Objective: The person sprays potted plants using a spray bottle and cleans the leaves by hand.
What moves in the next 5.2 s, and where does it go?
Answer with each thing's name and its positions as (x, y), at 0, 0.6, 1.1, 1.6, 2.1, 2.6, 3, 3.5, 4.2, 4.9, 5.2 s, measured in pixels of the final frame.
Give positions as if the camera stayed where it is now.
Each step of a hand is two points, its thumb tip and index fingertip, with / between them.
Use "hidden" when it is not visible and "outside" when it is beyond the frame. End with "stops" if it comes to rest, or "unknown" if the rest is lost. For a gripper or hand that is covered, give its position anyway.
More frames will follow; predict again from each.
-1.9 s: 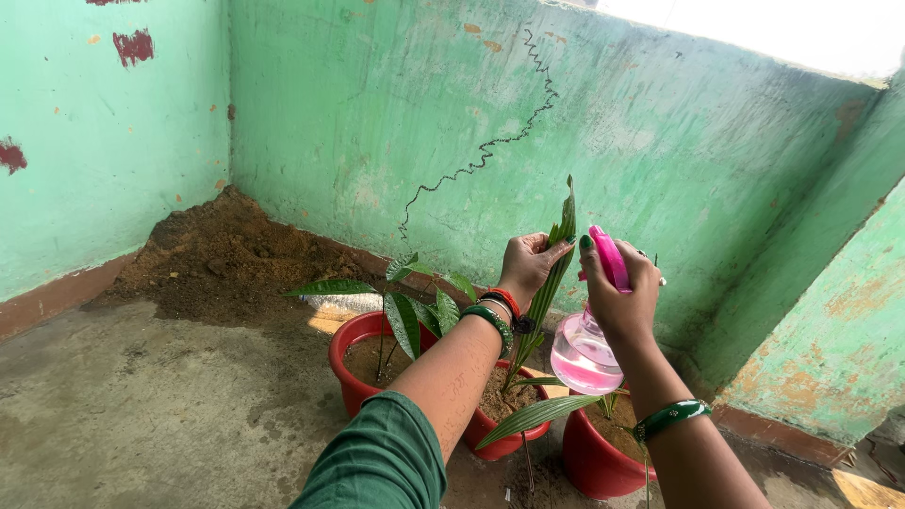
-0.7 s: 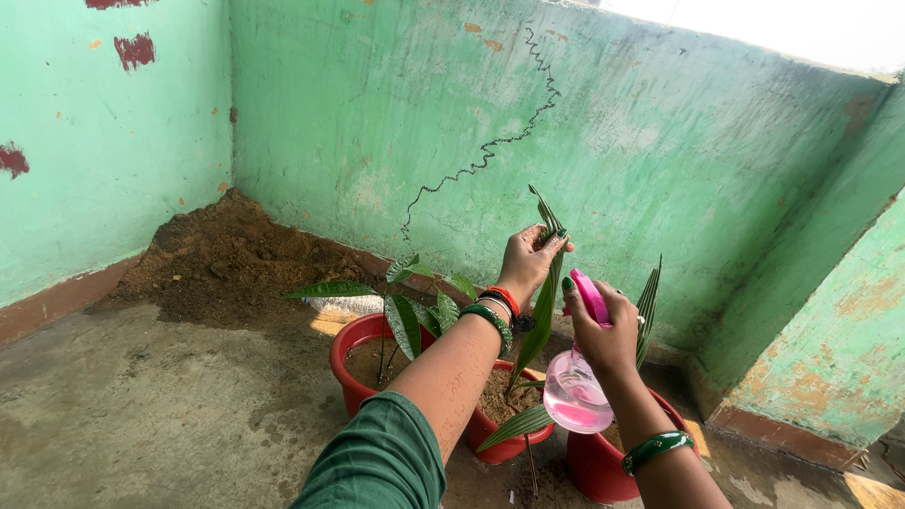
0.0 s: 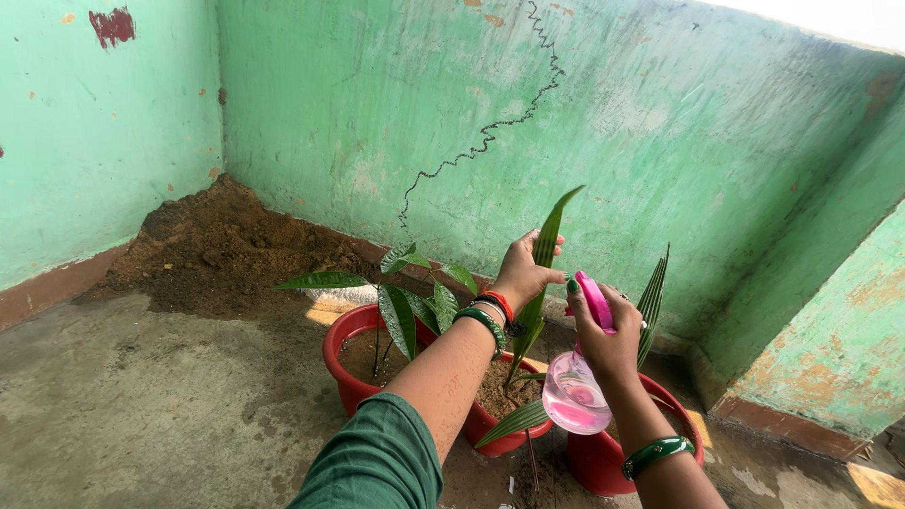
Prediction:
pink spray bottle: (578, 370) (573, 369) (573, 393) (573, 409) (573, 425) (568, 449) (541, 494) outside outside outside outside
left hand: (562, 276)/(559, 245) (553, 255)/(559, 258) (534, 271)/(538, 272) (524, 283)/(528, 279) (517, 297)/(509, 275) (515, 309)/(502, 285) (499, 331)/(488, 308) (403, 313)/(380, 298) (408, 347)/(413, 344) (398, 353)/(405, 351) (402, 353)/(407, 351)
right hand: (574, 291)/(574, 300) (561, 296)/(564, 300) (557, 322)/(571, 311) (558, 340)/(566, 339) (557, 354)/(564, 361) (552, 379)/(561, 378) (550, 428)/(553, 430) outside outside outside outside

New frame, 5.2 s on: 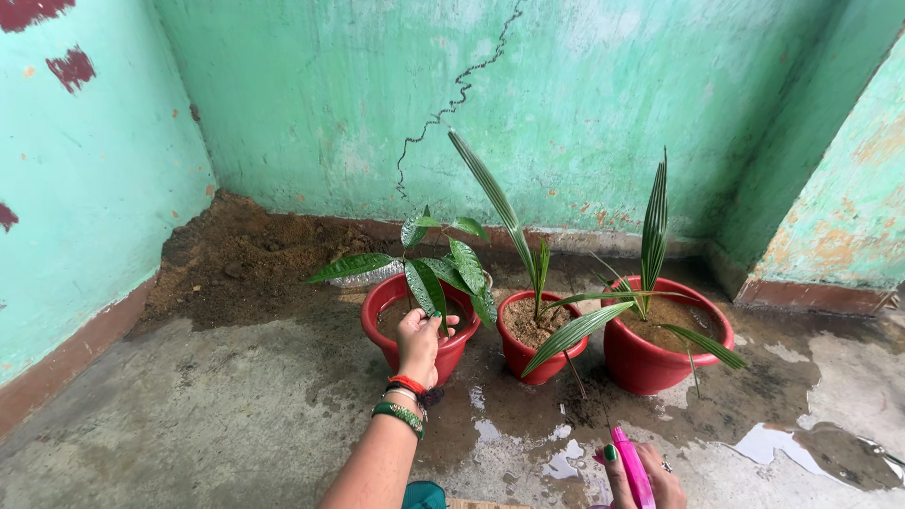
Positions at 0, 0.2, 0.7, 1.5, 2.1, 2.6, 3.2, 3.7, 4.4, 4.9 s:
pink spray bottle: (629, 474) (601, 469) (470, 463) (431, 434) (437, 442) (428, 427) (423, 408) (428, 407) (426, 397) (430, 397)
left hand: (437, 315)/(442, 312) (432, 322)/(437, 321) (415, 344)/(418, 341) (420, 349)/(421, 345) (417, 349)/(418, 343) (415, 348)/(415, 344) (405, 348)/(373, 311) (395, 347)/(398, 314) stops
right hand: (610, 451)/(611, 449) (586, 441)/(582, 440) (462, 423)/(457, 419) (424, 378)/(423, 382) (432, 393)/(433, 391) (423, 379)/(423, 385) (418, 359)/(418, 360) (427, 357)/(422, 364) (423, 347)/(429, 343) (426, 349)/(436, 338)

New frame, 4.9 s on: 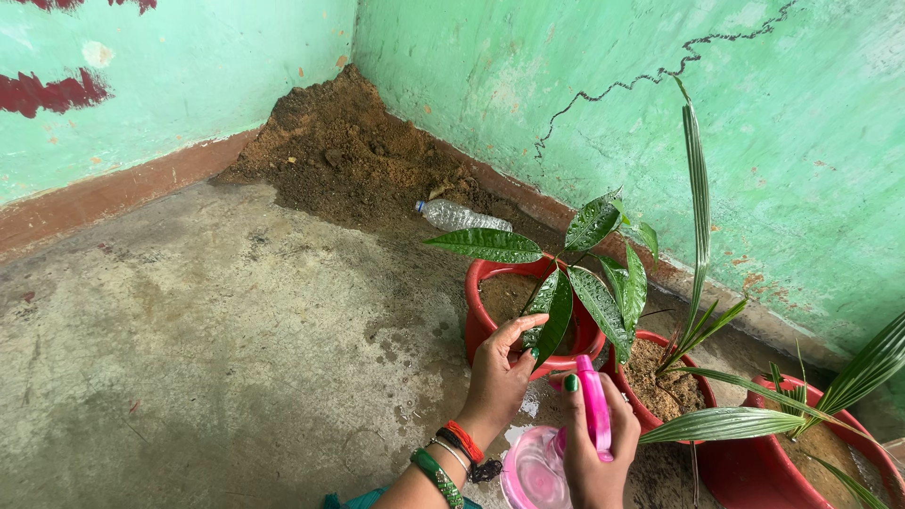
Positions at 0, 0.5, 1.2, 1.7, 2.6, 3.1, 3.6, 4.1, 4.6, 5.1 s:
pink spray bottle: (556, 448) (541, 469) (541, 453) (558, 443) (594, 484) (565, 480) (558, 467) (556, 437) (556, 429) (584, 418)
left hand: (531, 354)/(547, 317) (532, 353)/(545, 316) (538, 352)/(549, 322) (546, 330)/(538, 307) (552, 346)/(550, 316) (562, 362)/(561, 338) (552, 361)/(553, 336) (551, 357)/(552, 334) (548, 354)/(548, 332) (530, 350)/(535, 330)
right hand: (573, 385)/(584, 373) (552, 410)/(545, 407) (548, 390)/(552, 373) (575, 379)/(566, 374) (612, 429)/(613, 409) (569, 428)/(561, 428) (572, 409)/(561, 411) (574, 380)/(602, 362) (570, 362)/(569, 356) (604, 340)/(596, 343)

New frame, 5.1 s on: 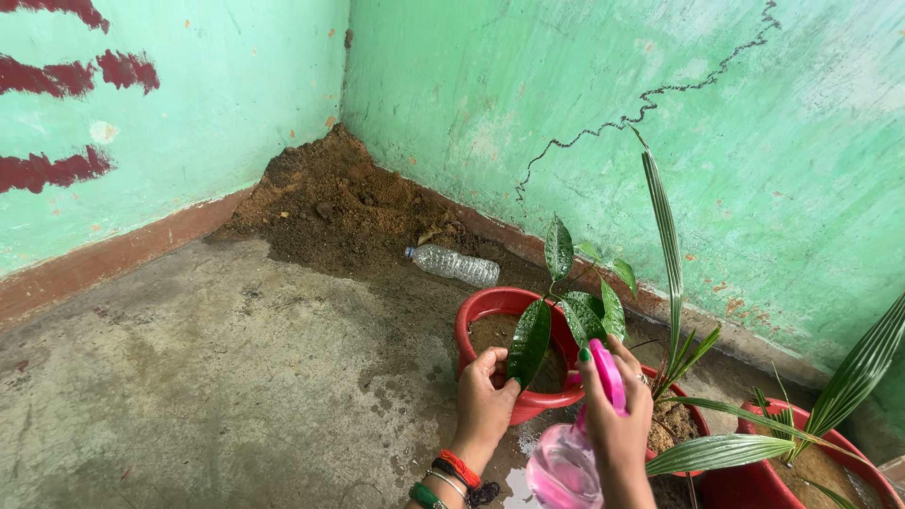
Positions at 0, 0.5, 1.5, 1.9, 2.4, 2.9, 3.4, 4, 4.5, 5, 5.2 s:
pink spray bottle: (573, 441) (573, 445) (573, 463) (580, 452) (579, 444) (583, 431) (598, 424) (620, 404) (635, 400) stops
left hand: (519, 379)/(522, 359) (511, 343)/(512, 327) (554, 302)/(555, 292) (555, 303)/(561, 285) (556, 302)/(561, 287) (563, 294)/(566, 286) (580, 281)/(580, 274) (597, 272)/(595, 267) (610, 268)/(601, 268) (605, 267)/(598, 267) (603, 267)/(593, 275)
right hand: (585, 365)/(580, 369) (581, 370)/(598, 365) (571, 390)/(582, 378) (586, 374)/(583, 376) (585, 363)/(584, 366) (590, 347)/(589, 349) (610, 338)/(606, 336) (637, 317)/(630, 320) (654, 305)/(649, 311) (637, 312)/(638, 318) (630, 320)/(638, 323)

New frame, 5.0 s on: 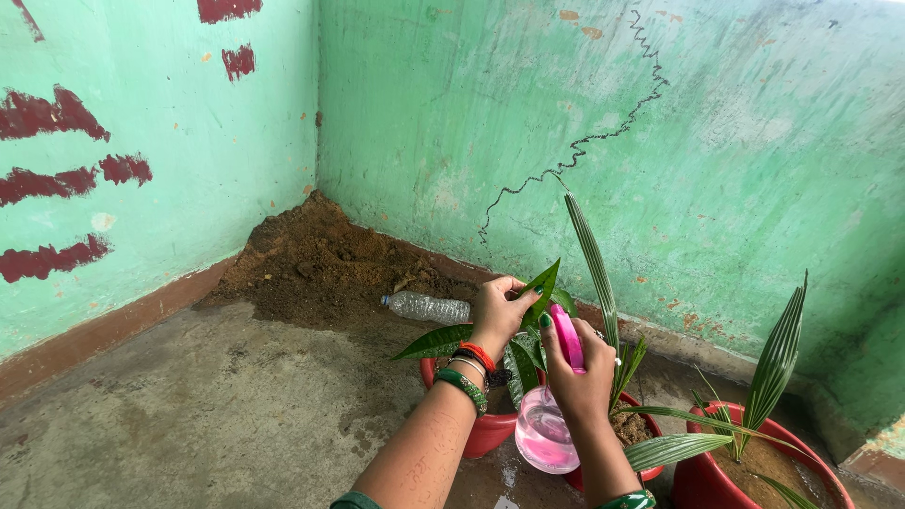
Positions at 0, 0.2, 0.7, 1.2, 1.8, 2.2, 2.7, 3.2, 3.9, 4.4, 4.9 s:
pink spray bottle: (552, 406) (550, 404) (551, 406) (556, 401) (559, 405) (558, 407) (563, 415) (563, 431) (567, 445) (571, 442) (571, 466)
left hand: (537, 292)/(533, 293) (536, 293)/(529, 300) (537, 296)/(531, 302) (538, 297)/(532, 304) (538, 298)/(534, 304) (539, 297)/(534, 306) (539, 297)/(536, 300) (527, 292)/(526, 284) (519, 299)/(502, 266) (519, 300)/(501, 265) (505, 337)/(495, 309)
right hand: (548, 326)/(554, 331) (542, 333)/(553, 335) (538, 327)/(553, 335) (538, 323)/(555, 334) (545, 326)/(560, 339) (542, 329)/(556, 333) (556, 338)/(566, 344) (557, 350)/(568, 360) (560, 365)/(568, 368) (565, 363)/(572, 371) (575, 387)/(579, 394)

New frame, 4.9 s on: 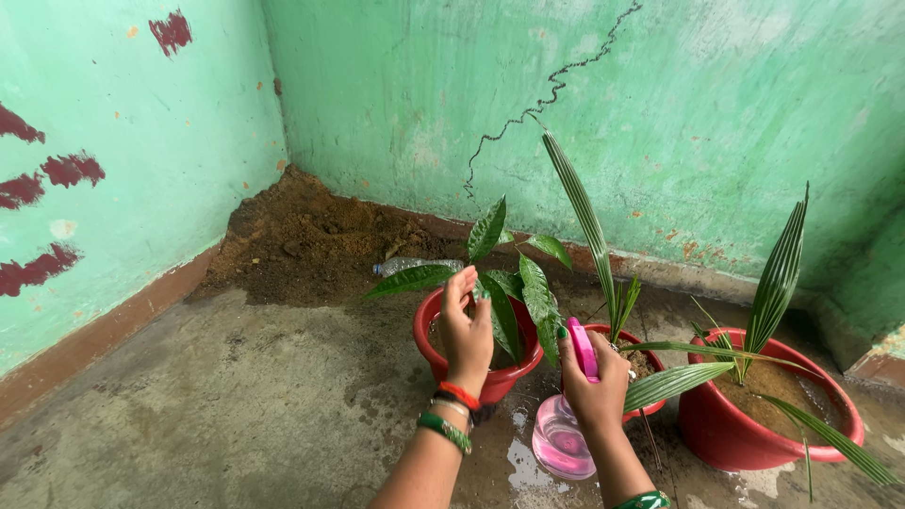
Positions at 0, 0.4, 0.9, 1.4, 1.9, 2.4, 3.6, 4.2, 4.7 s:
pink spray bottle: (567, 416) (575, 463) (581, 483) (580, 479) (585, 456) (591, 446) (595, 442) (529, 485) (512, 425)
left hand: (488, 297)/(475, 269) (507, 374)/(509, 367) (556, 359)/(555, 350) (554, 369)/(552, 361) (554, 370)/(548, 362) (553, 369)/(551, 367) (547, 368)/(547, 361) (456, 405)/(436, 354) (455, 420)/(445, 362)
right hand: (564, 339)/(570, 344) (577, 391)/(577, 392) (575, 407)/(575, 413) (570, 402)/(572, 406) (569, 384)/(577, 376) (571, 377)/(579, 371) (583, 368)/(584, 371) (520, 408)/(540, 395) (494, 346)/(488, 367)

